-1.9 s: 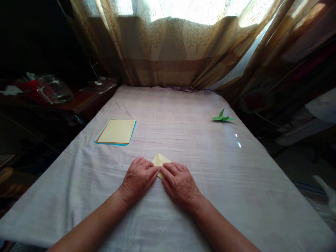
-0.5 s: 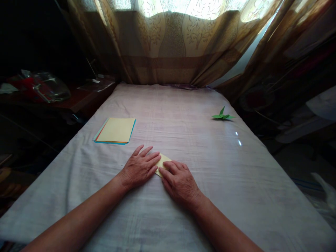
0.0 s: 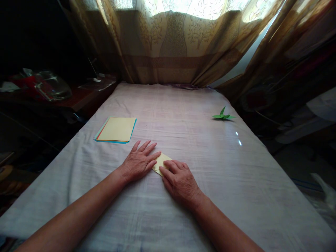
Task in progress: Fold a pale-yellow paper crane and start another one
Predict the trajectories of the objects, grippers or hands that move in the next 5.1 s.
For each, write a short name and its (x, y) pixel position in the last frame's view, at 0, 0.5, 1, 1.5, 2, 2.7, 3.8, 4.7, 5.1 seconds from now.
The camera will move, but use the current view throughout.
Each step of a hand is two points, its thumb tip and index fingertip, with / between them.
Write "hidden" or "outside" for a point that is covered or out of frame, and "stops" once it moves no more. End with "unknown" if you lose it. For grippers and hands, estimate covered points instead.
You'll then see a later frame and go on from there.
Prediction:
left hand: (156, 161)/(160, 154) (157, 159)/(160, 150) (157, 170)/(162, 158) (158, 174)/(161, 168) (159, 168)/(159, 170) (155, 166)/(156, 167) (155, 166)/(154, 169) (154, 166)/(154, 166) (153, 165)/(154, 164)
right hand: (163, 176)/(160, 169) (163, 176)/(159, 170) (169, 176)/(165, 167) (164, 174)/(162, 172) (165, 169)/(164, 165) (168, 165)/(167, 167) (167, 164)/(167, 167) (167, 162)/(167, 163) (163, 163)/(166, 162)

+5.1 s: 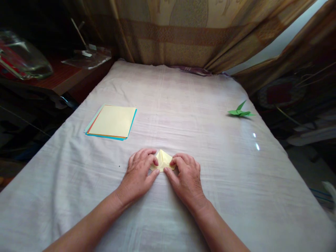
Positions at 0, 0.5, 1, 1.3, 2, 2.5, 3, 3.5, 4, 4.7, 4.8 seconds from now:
folded pale-yellow origami paper: (163, 161) (164, 163) (166, 167) (175, 170) (173, 170) (172, 170) (172, 169) (173, 170) (174, 171) (175, 174) (175, 168)
left hand: (155, 169)/(157, 167) (148, 165)/(158, 156) (156, 166)/(162, 159) (164, 173)/(168, 165) (164, 174)/(163, 173) (162, 173)/(166, 162) (163, 171)/(165, 160) (164, 169)/(163, 162) (163, 172)/(165, 165) (163, 168)/(164, 165) (160, 168)/(163, 168)
right hand: (167, 167)/(170, 166) (177, 166)/(171, 159) (172, 177)/(171, 181) (191, 170)/(187, 172) (184, 172)/(180, 169) (181, 163)/(179, 163) (182, 163)/(178, 161) (179, 165)/(177, 156) (179, 168)/(178, 158) (188, 166)/(183, 168) (190, 168)/(182, 168)

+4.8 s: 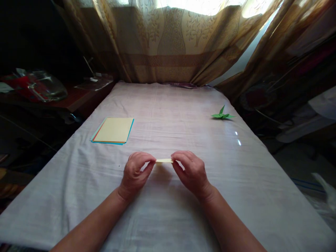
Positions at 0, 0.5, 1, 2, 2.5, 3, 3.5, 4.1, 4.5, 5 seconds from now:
left hand: (152, 161)/(154, 162) (153, 171)/(156, 171) (152, 171)/(156, 166) (154, 175)/(157, 171) (152, 169)/(151, 171) (153, 168)/(151, 171) (152, 168)/(150, 171) (152, 168)/(150, 170) (150, 169)/(150, 168) (149, 169)/(149, 168)
right hand: (175, 159)/(170, 161) (171, 169)/(168, 172) (166, 168)/(164, 170) (164, 174)/(162, 177) (166, 166)/(167, 172) (165, 165)/(168, 171) stops

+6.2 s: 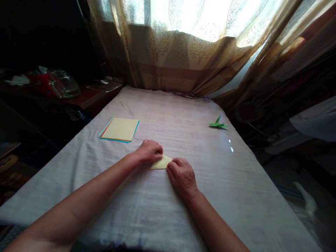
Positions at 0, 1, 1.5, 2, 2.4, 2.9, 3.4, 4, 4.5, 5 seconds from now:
left hand: (161, 157)/(161, 156) (160, 175)/(162, 173) (162, 170)/(162, 171) (162, 167)/(160, 170) (162, 166)/(159, 170) (161, 167)/(159, 170) (160, 167)/(160, 169) (161, 168)/(167, 166) (158, 169)/(167, 166) (156, 178)/(162, 168)
right hand: (169, 166)/(169, 168) (173, 173)/(169, 171) (173, 172)/(171, 174) (175, 169)/(174, 173) (175, 169)/(175, 173) (175, 169)/(175, 173) (175, 169)/(175, 173) (179, 170)/(176, 167) (176, 170)/(177, 170) (178, 171)/(177, 171)

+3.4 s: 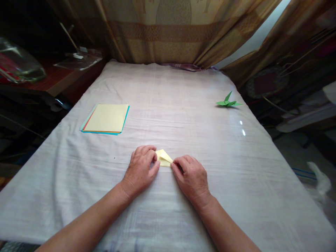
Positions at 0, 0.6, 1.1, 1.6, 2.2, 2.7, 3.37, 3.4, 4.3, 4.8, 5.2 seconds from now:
folded pale-yellow origami paper: (164, 158) (164, 159) (163, 158) (163, 158) (163, 159) (165, 160) (167, 152) (167, 153) (171, 159) (170, 158) (163, 156)
left hand: (157, 161)/(156, 163) (158, 162)/(165, 159) (154, 163)/(165, 158) (152, 174)/(159, 162) (154, 182)/(161, 163) (157, 165)/(162, 155) (166, 149)/(162, 148) (167, 149)/(163, 147) (166, 153)/(165, 143) (164, 150)/(160, 150) (159, 147)/(156, 140)
right hand: (174, 162)/(175, 166) (180, 164)/(175, 160) (176, 163)/(176, 163) (178, 164)/(177, 164) (170, 185)/(169, 165) (181, 173)/(177, 165) (177, 159)/(180, 138) (176, 159)/(180, 137) (175, 154)/(177, 144) (180, 158)/(177, 155) (182, 152)/(180, 150)

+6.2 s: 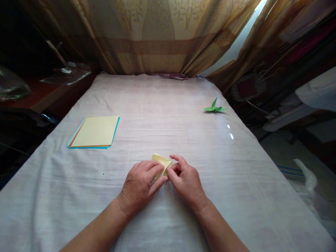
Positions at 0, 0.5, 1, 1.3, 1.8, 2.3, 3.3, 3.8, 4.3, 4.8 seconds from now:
left hand: (165, 175)/(164, 171) (162, 180)/(167, 173) (167, 184)/(166, 176) (164, 179)/(165, 179) (160, 179)/(161, 180) (159, 178)/(158, 179) (154, 180)/(156, 170) (154, 179)/(158, 162) (159, 183)/(159, 166) (160, 177)/(158, 166)
right hand: (170, 168)/(168, 158) (173, 169)/(167, 168) (173, 170)/(169, 170) (173, 169)/(171, 172) (173, 168)/(170, 170) (174, 169)/(168, 169) (174, 168)/(173, 171) (172, 167)/(171, 170) (170, 167)/(167, 167) (166, 169)/(163, 168)

